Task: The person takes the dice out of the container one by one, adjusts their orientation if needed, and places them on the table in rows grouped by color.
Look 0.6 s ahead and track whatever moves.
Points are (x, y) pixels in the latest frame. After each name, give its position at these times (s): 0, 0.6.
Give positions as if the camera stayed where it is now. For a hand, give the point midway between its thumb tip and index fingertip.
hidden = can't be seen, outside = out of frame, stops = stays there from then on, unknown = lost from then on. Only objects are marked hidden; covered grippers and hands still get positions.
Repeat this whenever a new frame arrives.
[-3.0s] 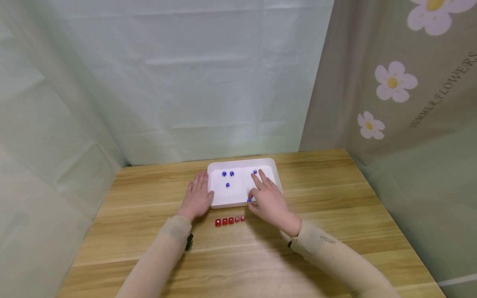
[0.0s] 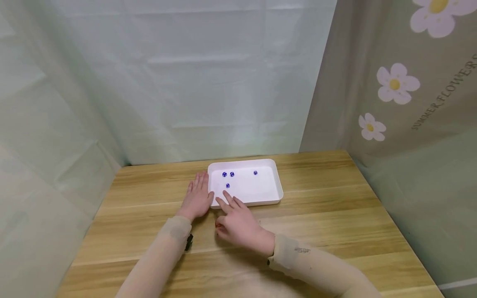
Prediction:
right hand: (210, 228) (238, 184)

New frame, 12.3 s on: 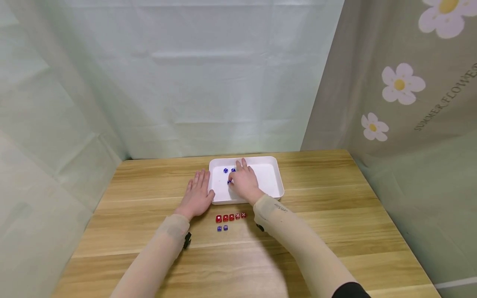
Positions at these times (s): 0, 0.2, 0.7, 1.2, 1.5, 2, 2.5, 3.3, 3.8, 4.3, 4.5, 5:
small blue die: (229, 182) (229, 182) (230, 184) (231, 194) (231, 202) (232, 215) (232, 223) stops
right hand: (222, 183) (221, 183) (223, 185) (225, 195) (225, 202) (224, 217) (224, 225) stops

